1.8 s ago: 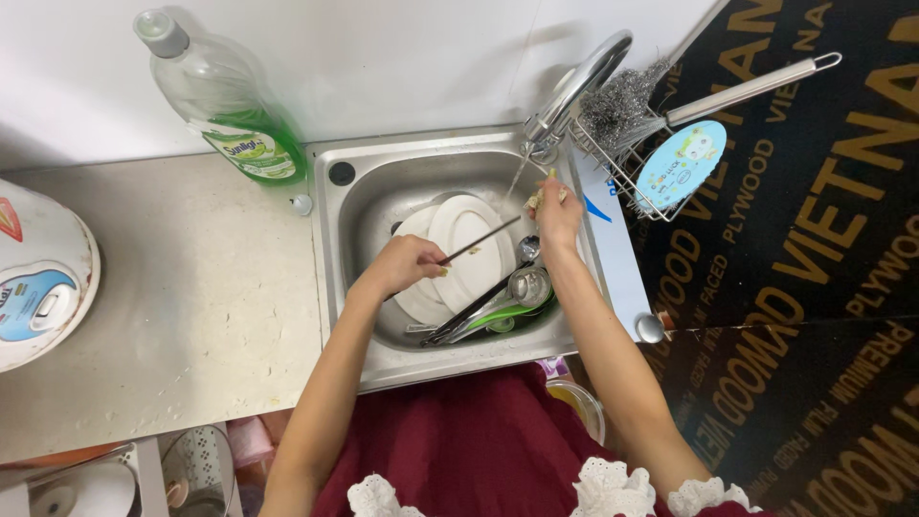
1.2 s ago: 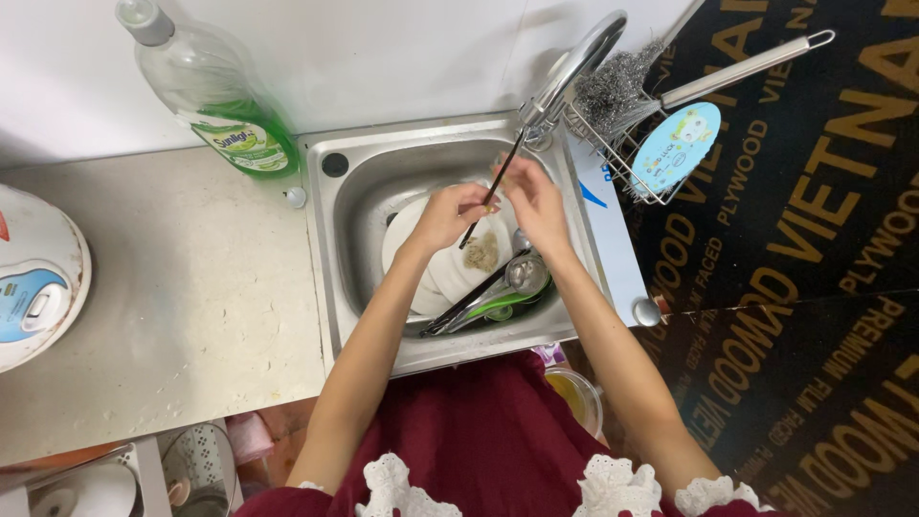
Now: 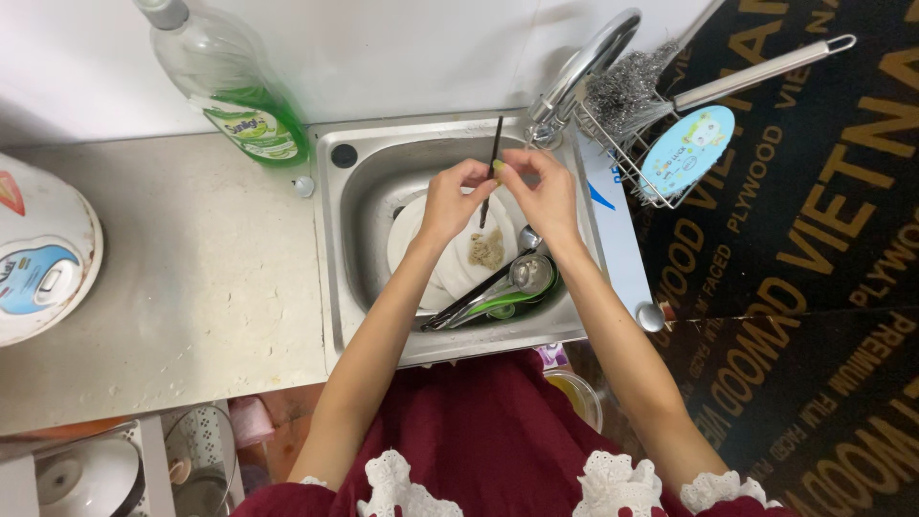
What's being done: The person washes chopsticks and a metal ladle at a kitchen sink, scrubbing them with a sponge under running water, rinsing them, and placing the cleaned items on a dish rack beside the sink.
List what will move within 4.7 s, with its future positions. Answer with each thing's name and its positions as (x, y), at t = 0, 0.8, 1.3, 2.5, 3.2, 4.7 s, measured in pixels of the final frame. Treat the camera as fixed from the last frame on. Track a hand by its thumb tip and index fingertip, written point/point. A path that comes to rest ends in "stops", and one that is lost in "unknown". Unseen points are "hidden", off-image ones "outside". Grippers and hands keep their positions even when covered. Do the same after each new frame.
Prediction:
black chopstick: (491, 172) (377, 191) (341, 210) outside outside hidden
left hand: (495, 183)/(490, 173) (388, 203)/(361, 184) (361, 208)/(332, 193) outside outside outside
right hand: (502, 169)/(507, 155) (387, 229)/(391, 219) (377, 230)/(384, 221) outside outside outside

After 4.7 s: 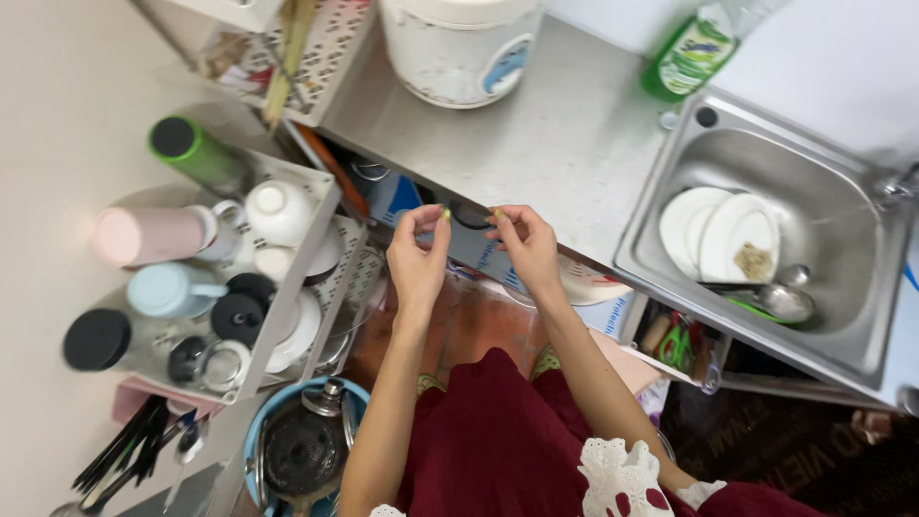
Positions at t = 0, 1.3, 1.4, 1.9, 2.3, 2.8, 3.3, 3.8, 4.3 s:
black chopstick: hidden (775, 280) (781, 278) (873, 219) (862, 205) (871, 197) (870, 196) (869, 206) outside
small beige sponge: (752, 260) (901, 242) (907, 243) (911, 227) (896, 198) (876, 197) (882, 217) outside (892, 229)
left hand: (444, 218)/(437, 208) (751, 287)/(738, 271) (750, 286)/(740, 273) (826, 228)/(814, 229) (828, 221)/(818, 219) (837, 213)/(824, 215) (820, 216)/(814, 229) (839, 187)/(829, 213) outside
right hand: (500, 215)/(494, 209) (850, 253)/(859, 246) (863, 255)/(874, 249) (898, 222)/(866, 215) (860, 185)/(836, 197) (841, 185)/(815, 193) (896, 210)/(865, 202) (874, 193)/(849, 203) (849, 221)/(832, 226)

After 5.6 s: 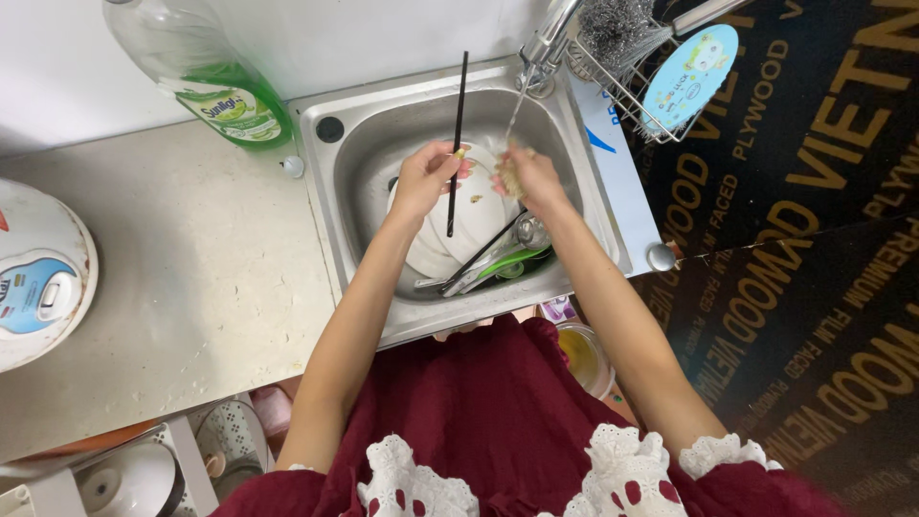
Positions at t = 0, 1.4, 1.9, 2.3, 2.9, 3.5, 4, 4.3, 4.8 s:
black chopstick: (457, 145) (512, 132) (459, 132) (413, 134) (404, 168) (377, 186) (218, 288) outside outside
small beige sponge: (508, 175) (480, 238) stops
left hand: (456, 159)/(463, 151) (513, 145)/(508, 133) (462, 143)/(458, 129) (417, 144)/(413, 131) (406, 204)/(382, 187) (380, 196)/(358, 178) (200, 289)/(190, 277) outside outside
right hand: (512, 144)/(502, 157) (517, 109)/(527, 107) (480, 141)/(484, 121) (419, 172)/(425, 167) (402, 182)/(406, 178) (391, 209)/(397, 202) (261, 303)/(253, 286) outside outside

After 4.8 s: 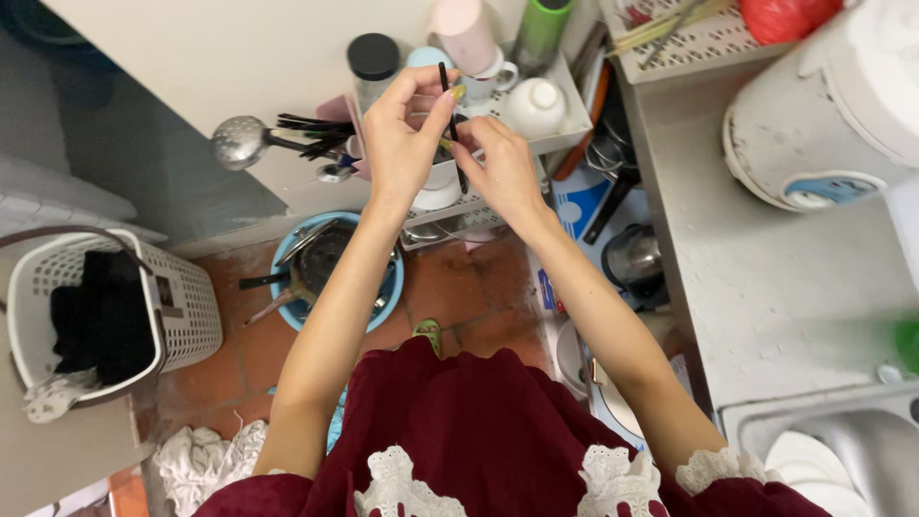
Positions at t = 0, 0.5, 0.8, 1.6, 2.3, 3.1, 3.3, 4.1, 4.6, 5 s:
black chopstick: (452, 128) (328, 92) (341, 120) hidden hidden hidden hidden hidden hidden hidden
left hand: (452, 95)/(451, 72) (309, 70)/(302, 62) (326, 105)/(320, 99) (390, 106)/(370, 88) (740, 207)/(736, 194) outside outside outside outside outside
right hand: (454, 146)/(462, 134) (341, 101)/(336, 86) (354, 122)/(351, 114) (409, 110)/(412, 89) (746, 239)/(753, 225) outside outside outside outside outside

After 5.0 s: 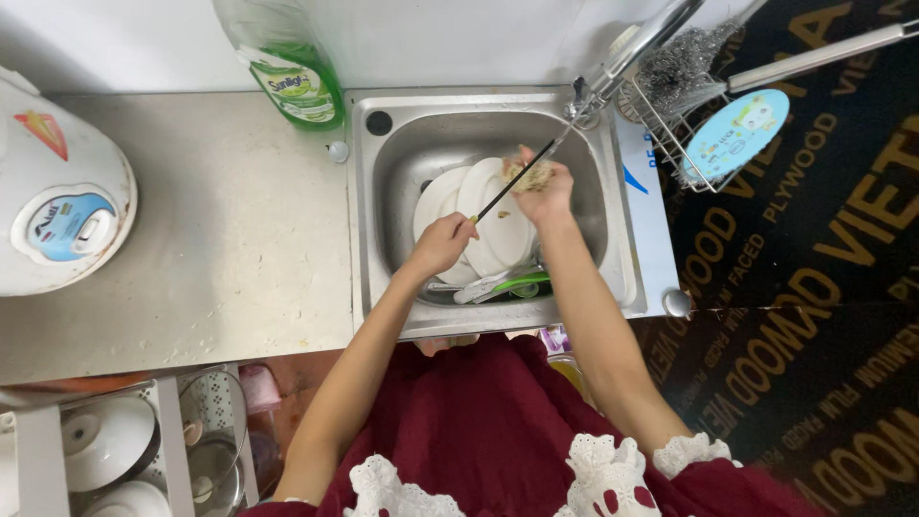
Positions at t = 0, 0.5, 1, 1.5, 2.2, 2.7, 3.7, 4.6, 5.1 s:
black chopstick: (513, 182) (528, 177) (491, 178) (551, 161) (533, 150) (576, 157) (543, 159) (550, 156) (551, 152)
small beige sponge: (528, 175) (525, 176) (547, 163) (547, 172) (531, 175) (542, 189) (518, 222) (522, 242) (522, 242)
left hand: (470, 225)/(472, 236) (500, 219)/(500, 233) (457, 232)/(460, 250) (512, 215)/(511, 232) (496, 197)/(497, 210) (532, 167)/(516, 177) (563, 127)/(581, 107) (569, 133)/(575, 118) (565, 130)/(575, 122)
right hand: (547, 160)/(526, 148) (536, 140)/(525, 162) (572, 139)/(547, 146) (551, 148)/(537, 158) (530, 150)/(519, 168) (554, 159)/(541, 170) (487, 231)/(513, 219) (542, 174)/(546, 167) (545, 172)/(549, 165)

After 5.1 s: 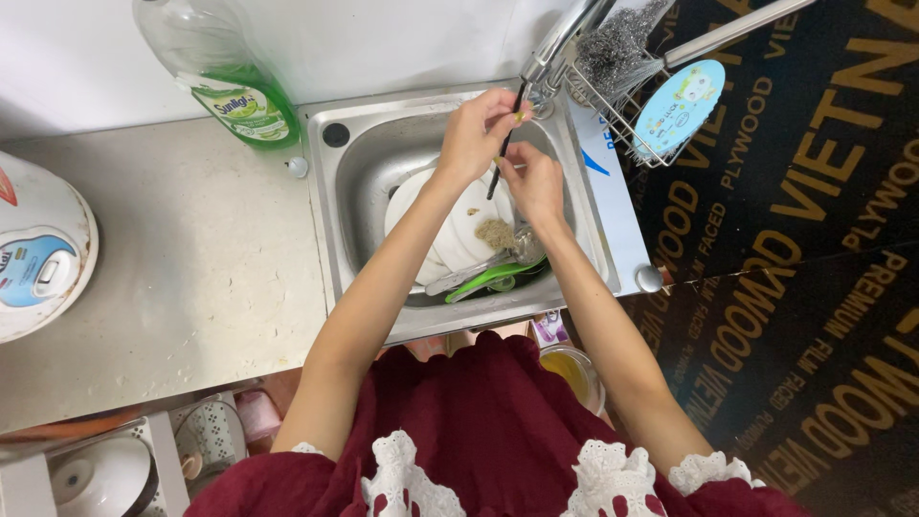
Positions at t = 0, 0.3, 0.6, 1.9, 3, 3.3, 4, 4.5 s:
black chopstick: (505, 141) (504, 145) (465, 154) (383, 188) (232, 256) (48, 451) outside outside
left hand: (514, 117)/(522, 108) (511, 125)/(516, 108) (473, 154)/(463, 127) (384, 182)/(369, 166) (227, 250)/(222, 236) (37, 449)/(15, 432) outside outside
right hand: (503, 161)/(506, 154) (502, 162)/(504, 155) (466, 175)/(468, 165) (385, 196)/(389, 187) (260, 273)/(254, 262) (98, 455)/(84, 448) outside outside

